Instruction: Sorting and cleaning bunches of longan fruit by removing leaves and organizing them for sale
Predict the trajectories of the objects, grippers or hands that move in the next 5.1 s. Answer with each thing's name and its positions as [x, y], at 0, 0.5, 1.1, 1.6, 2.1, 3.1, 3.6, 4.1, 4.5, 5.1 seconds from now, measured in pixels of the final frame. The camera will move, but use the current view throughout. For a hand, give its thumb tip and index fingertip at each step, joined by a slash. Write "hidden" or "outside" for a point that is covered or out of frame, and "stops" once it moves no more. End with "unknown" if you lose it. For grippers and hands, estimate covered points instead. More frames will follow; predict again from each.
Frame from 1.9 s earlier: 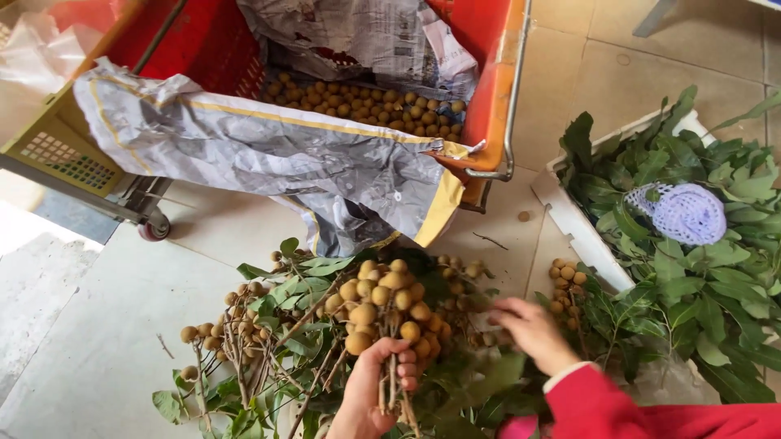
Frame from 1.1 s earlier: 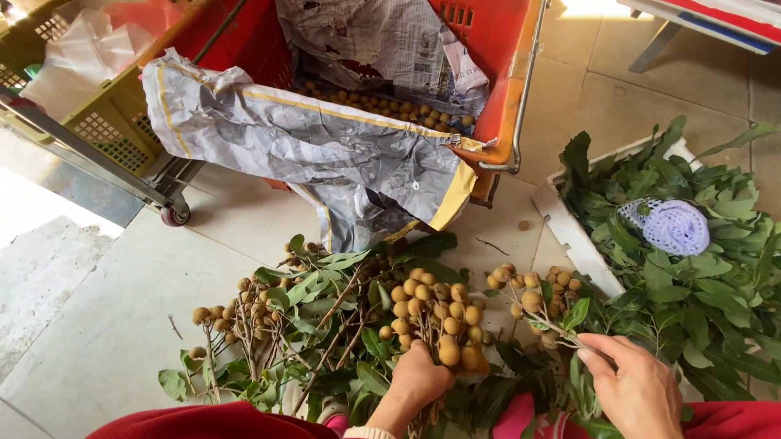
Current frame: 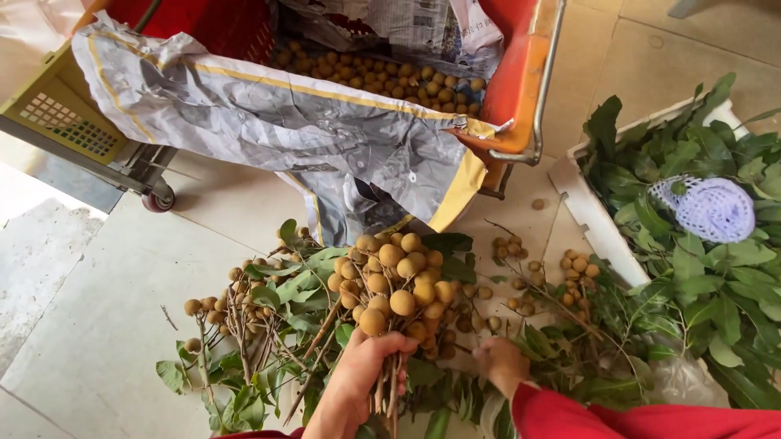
large longan bunch: [393, 290] [403, 300] [411, 313] [419, 322] [381, 303] [179, 321] [206, 359] outside outside outside
small longan twig: [456, 344] [519, 314] [480, 345] [457, 351] hidden hidden hidden hidden hidden hidden
longan branch with large leaves: hidden hidden hidden hidden hidden [437, 367] [413, 373] [490, 424] outside outside
left hand: [406, 340]/[393, 336] [431, 338]/[427, 341] [441, 343]/[444, 342] [450, 357]/[449, 359] [408, 327]/[402, 330] [185, 399]/outside outside/[203, 352] outside outside outside
right hand: [478, 349]/[483, 355] [529, 351]/[524, 348] [494, 379]/[491, 369] [454, 380]/[461, 390] [528, 315]/[525, 308] [457, 318]/[456, 316] [427, 396]/[423, 399] [528, 382]/[522, 367] outside outside

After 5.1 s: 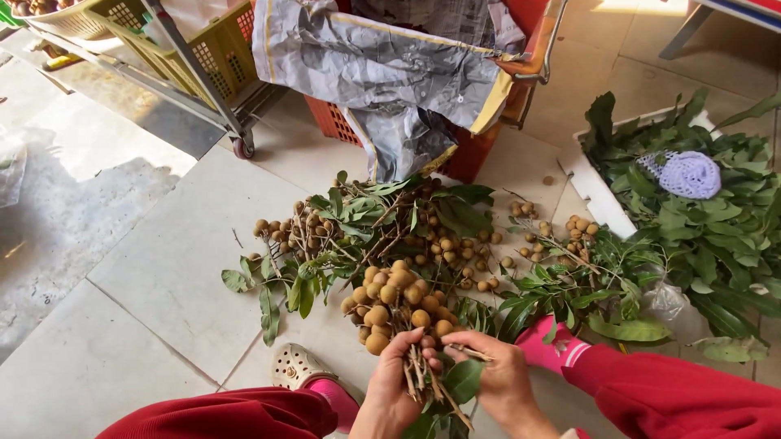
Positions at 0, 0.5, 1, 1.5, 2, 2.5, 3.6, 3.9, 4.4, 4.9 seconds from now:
large longan bunch: [398, 312] [401, 328] [382, 323] [385, 319] [371, 322] [371, 319] [406, 317] [406, 314] [381, 315] [392, 306]
longan branch with large leaves: [454, 380] [451, 410] [426, 429] [419, 425] [412, 433] [499, 403] [727, 143] [641, 198] stops
left hand: [423, 331]/[421, 340] [424, 346]/[429, 350] [408, 337]/[407, 341] [391, 325]/[388, 334] [391, 332]/[385, 336] [385, 331]/[379, 338] [415, 324]/[407, 330] [413, 324]/[405, 332] [395, 335]/[385, 344] [403, 340]/[396, 346]
right hand: [447, 358]/[442, 339] [451, 364]/[421, 348] [424, 384]/[404, 348] [401, 396]/[397, 375] [409, 412]/[427, 416] [510, 332]/[532, 326] outside [615, 259]/[608, 252] [516, 301]/[506, 302] [449, 307]/[440, 308]

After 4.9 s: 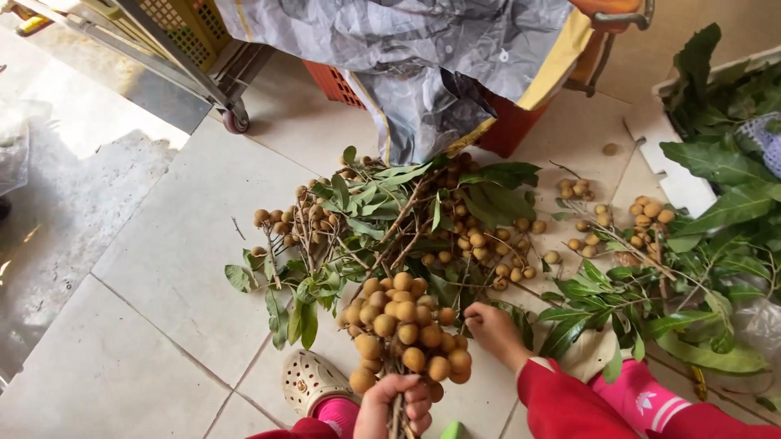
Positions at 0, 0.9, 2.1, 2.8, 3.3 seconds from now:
large longan bunch: [403, 335] [410, 359] [393, 342] [405, 340] [416, 337]
short longan sprig: [503, 276] [506, 281] [444, 339] [445, 353] hidden
left hand: [416, 380]/[408, 387] [435, 406]/[431, 396] [405, 354]/[405, 370] [429, 361]/[432, 361] [429, 360]/[425, 370]
right hand: [474, 321]/[463, 320] [525, 309]/[520, 306] [433, 382]/[428, 368] [437, 416]/[420, 396] [693, 373]/[689, 373]

